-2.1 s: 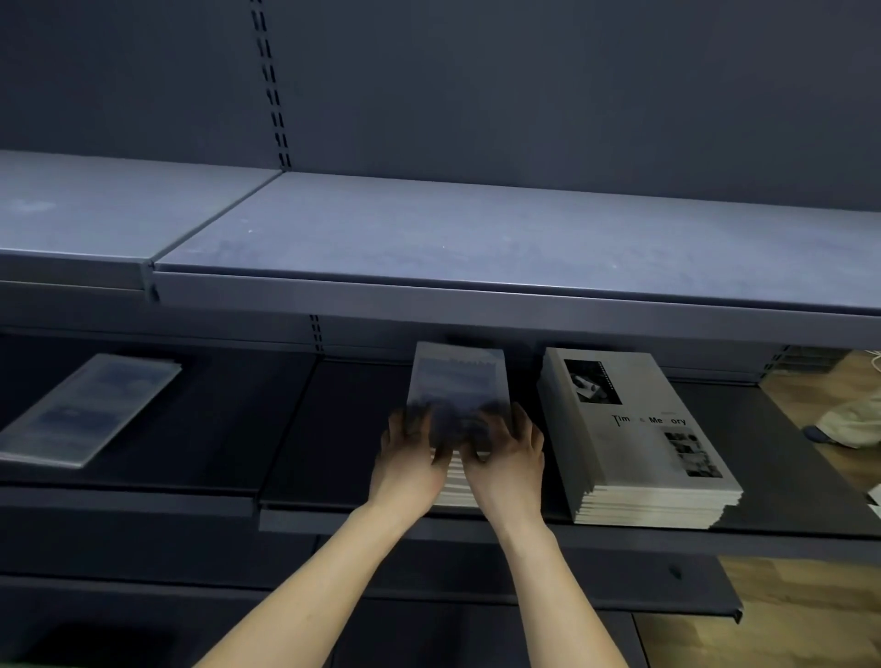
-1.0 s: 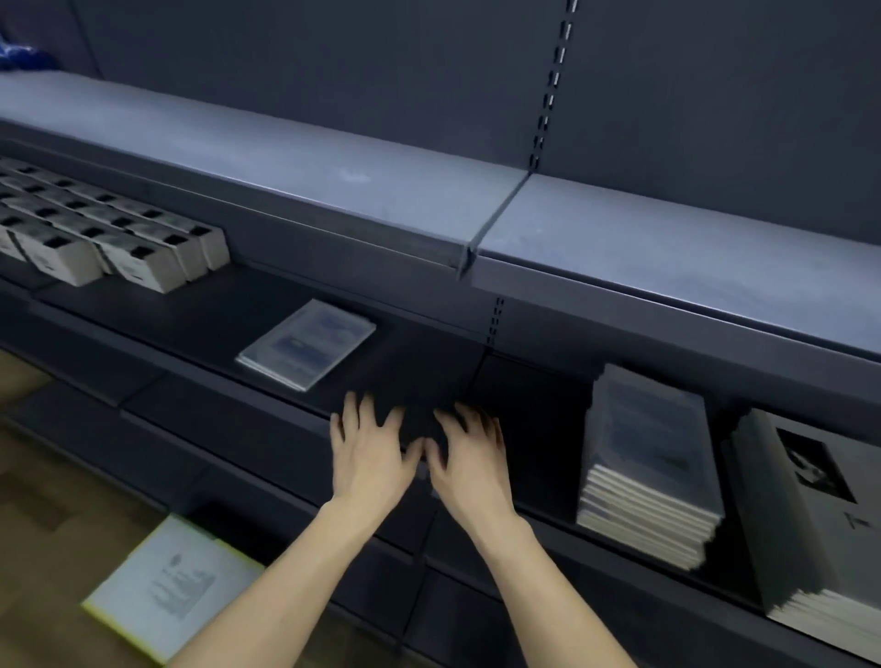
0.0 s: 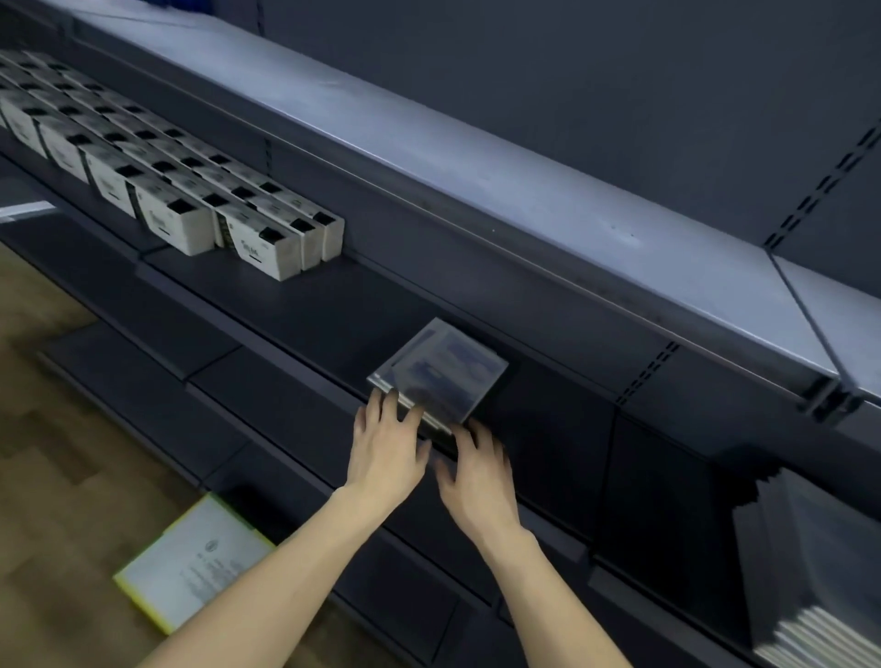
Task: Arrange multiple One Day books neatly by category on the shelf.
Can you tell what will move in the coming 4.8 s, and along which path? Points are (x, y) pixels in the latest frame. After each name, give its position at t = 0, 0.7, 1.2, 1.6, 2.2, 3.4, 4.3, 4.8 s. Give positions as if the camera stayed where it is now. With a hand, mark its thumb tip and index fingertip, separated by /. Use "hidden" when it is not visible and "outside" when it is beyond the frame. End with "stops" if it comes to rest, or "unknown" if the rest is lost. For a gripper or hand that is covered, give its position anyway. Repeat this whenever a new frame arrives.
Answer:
blue sky-cover book: (440, 372) (446, 365) (447, 383) (453, 401) (527, 431) (808, 542) (825, 541) (820, 539)
left hand: (428, 437)/(421, 396) (436, 392)/(423, 363) (438, 405)/(420, 374) (444, 416)/(431, 389) (514, 447)/(502, 416) (863, 618)/(829, 548) outside/(855, 550) outside/(850, 543)
right hand: (437, 457)/(450, 428) (435, 409)/(451, 384) (443, 423)/(466, 389) (460, 423)/(500, 409) (527, 450)/(581, 436) outside outside outside

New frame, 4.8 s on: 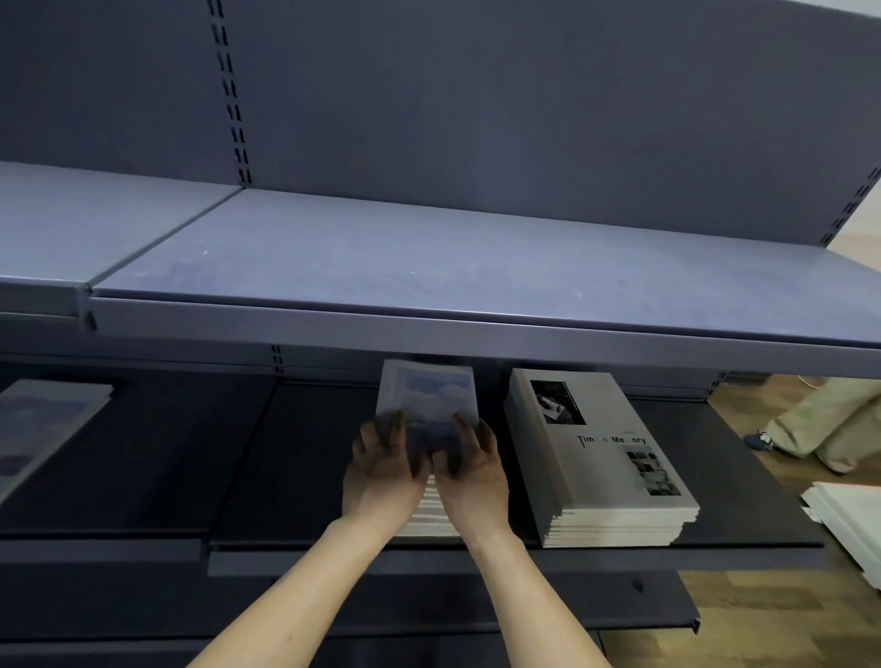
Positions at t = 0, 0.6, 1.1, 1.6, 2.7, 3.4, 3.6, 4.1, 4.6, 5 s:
purple sky-cover book: (30, 430) (30, 430) (30, 430) (30, 430) (38, 435) (35, 464) (25, 456) (95, 419) (226, 399) (319, 400)
left hand: (426, 446)/(400, 404) (426, 446)/(399, 405) (299, 482)/(274, 450) (85, 506)/(59, 468) outside outside outside outside (167, 435)/(150, 418) (286, 435)/(269, 425)
right hand: (435, 448)/(453, 412) (442, 441)/(456, 412) (326, 467)/(338, 429) (118, 500)/(136, 450) outside/(22, 443) outside/(65, 445) outside/(49, 436) (40, 447)/(125, 411) (203, 431)/(269, 395) (326, 431)/(369, 401)

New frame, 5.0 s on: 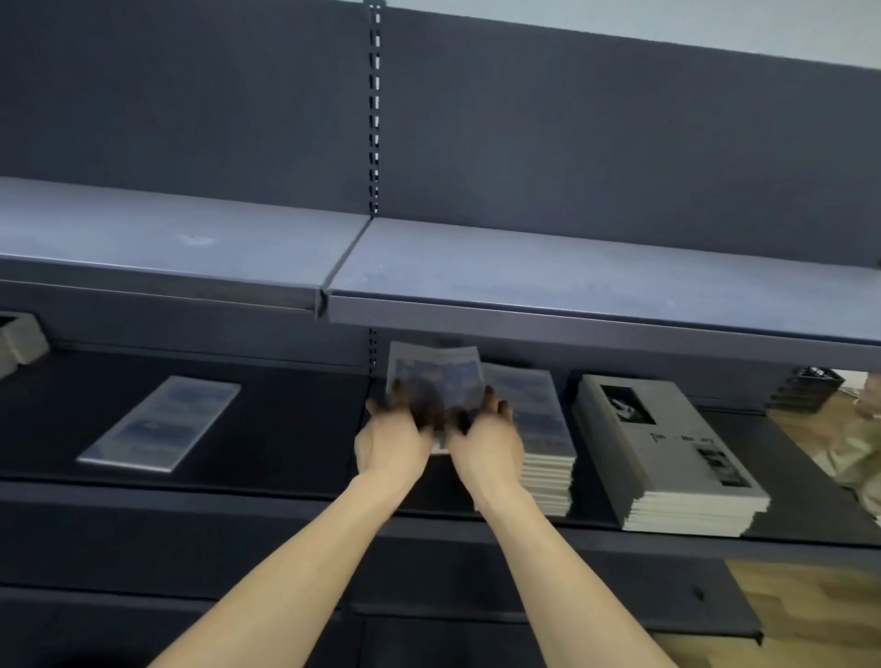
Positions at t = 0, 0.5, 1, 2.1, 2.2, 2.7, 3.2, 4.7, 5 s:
purple sky-cover book: (434, 390) (501, 390) (515, 401) stops
left hand: (422, 413)/(402, 406) (509, 412)/(486, 390) (517, 419)/(496, 398) (429, 424)/(403, 399) (422, 430)/(397, 403) (276, 441)/(259, 422) (136, 448)/(120, 422) (122, 444)/(79, 437) (120, 436)/(94, 438)
right hand: (452, 411)/(482, 390) (524, 418)/(548, 388) (536, 428)/(553, 403) (446, 422)/(460, 392) (441, 428)/(451, 398) (296, 439)/(305, 406) (158, 452)/(183, 422) (171, 438)/(218, 421) (151, 435)/(200, 412)

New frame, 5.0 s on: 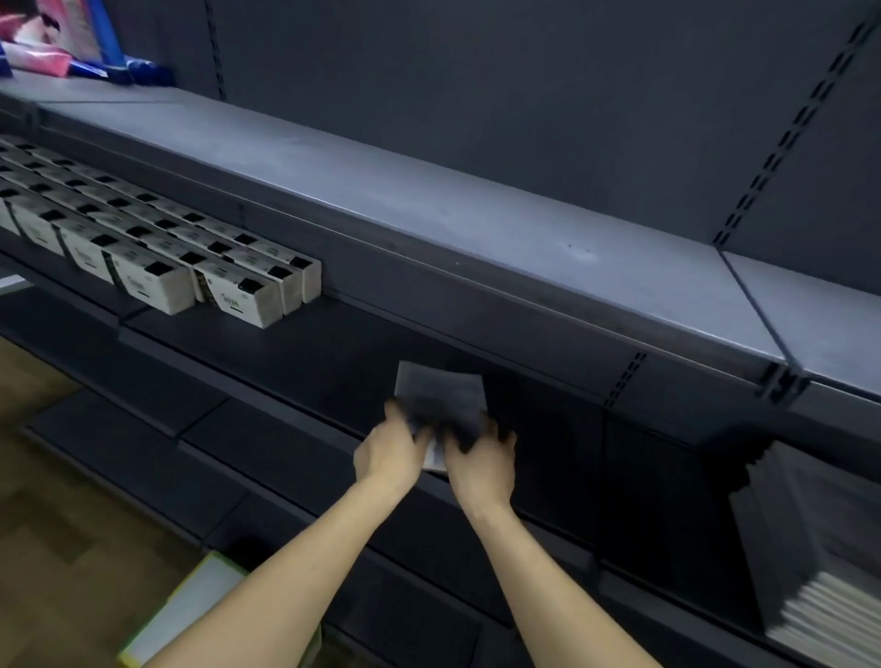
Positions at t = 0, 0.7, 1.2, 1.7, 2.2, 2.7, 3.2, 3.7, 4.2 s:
blue sky-cover book: (439, 409) (552, 441) (702, 491) outside outside outside outside outside outside
left hand: (426, 421)/(397, 411) (536, 455)/(500, 425) (693, 510)/(647, 482) outside/(863, 555) outside/(862, 533) outside/(855, 524) outside/(865, 534) outside/(876, 581) (805, 663)/outside
right hand: (448, 427)/(482, 414) (562, 474)/(593, 459) (719, 533)/(750, 514) outside outside outside outside outside outside

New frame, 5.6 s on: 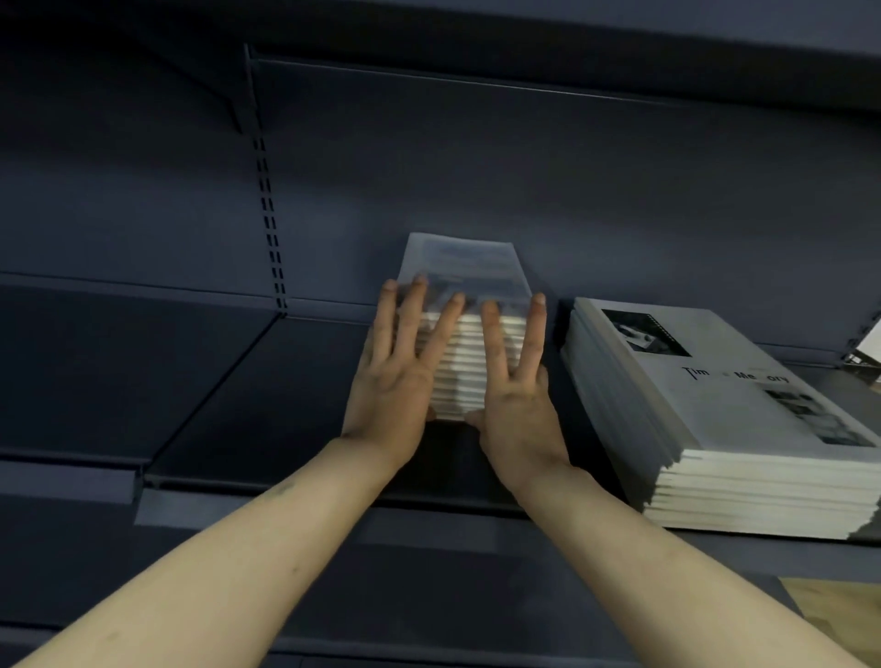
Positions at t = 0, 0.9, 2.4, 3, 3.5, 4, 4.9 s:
left hand: (439, 399)/(451, 292) (454, 388)/(424, 295) (443, 364)/(419, 290) (465, 385)/(414, 296) (463, 399)/(414, 296) (455, 395)/(468, 314) (470, 389)/(412, 286)
right hand: (475, 409)/(506, 305) (460, 378)/(533, 302) (479, 365)/(530, 303) (458, 376)/(488, 311) (484, 355)/(510, 302) (483, 361)/(506, 301) (442, 373)/(529, 297)

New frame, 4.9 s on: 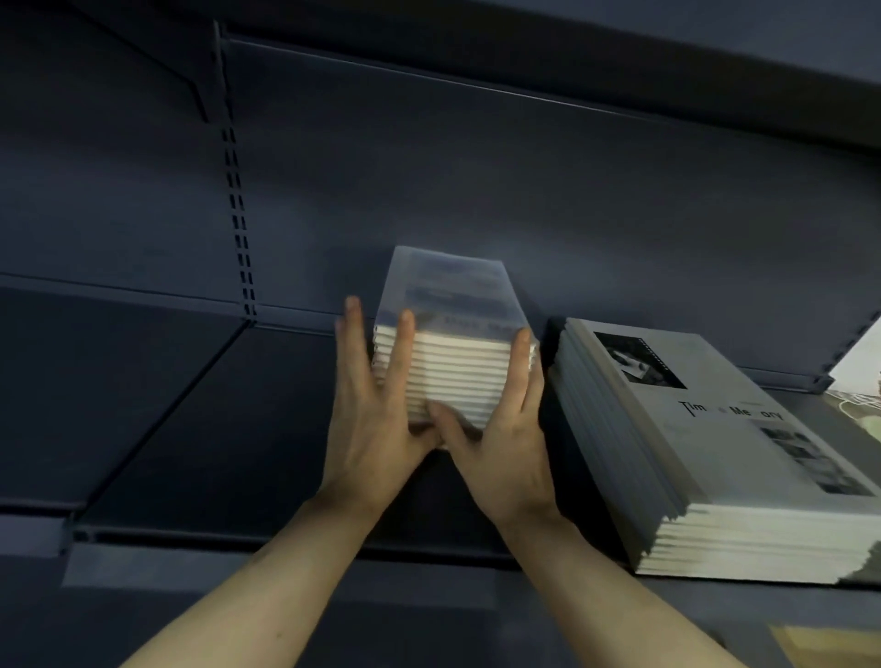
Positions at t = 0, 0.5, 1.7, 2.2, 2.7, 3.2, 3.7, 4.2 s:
stack of white Time Memory books: (713, 443) (713, 443) (713, 443) (708, 437) (678, 411) (673, 404) (673, 399) (675, 407)
left hand: (458, 420)/(401, 309) (471, 430)/(397, 316) (622, 519)/(625, 400) (680, 580)/(739, 459) (654, 526)/(704, 428) (619, 493)/(724, 425) (692, 502)/(722, 430) (708, 505)/(711, 420)
right hand: (429, 405)/(529, 327) (432, 408)/(529, 334) (650, 508)/(678, 385) (746, 573)/(774, 464) (700, 526)/(728, 429) (706, 499)/(781, 423) (715, 497)/(765, 418) (711, 506)/(767, 421)

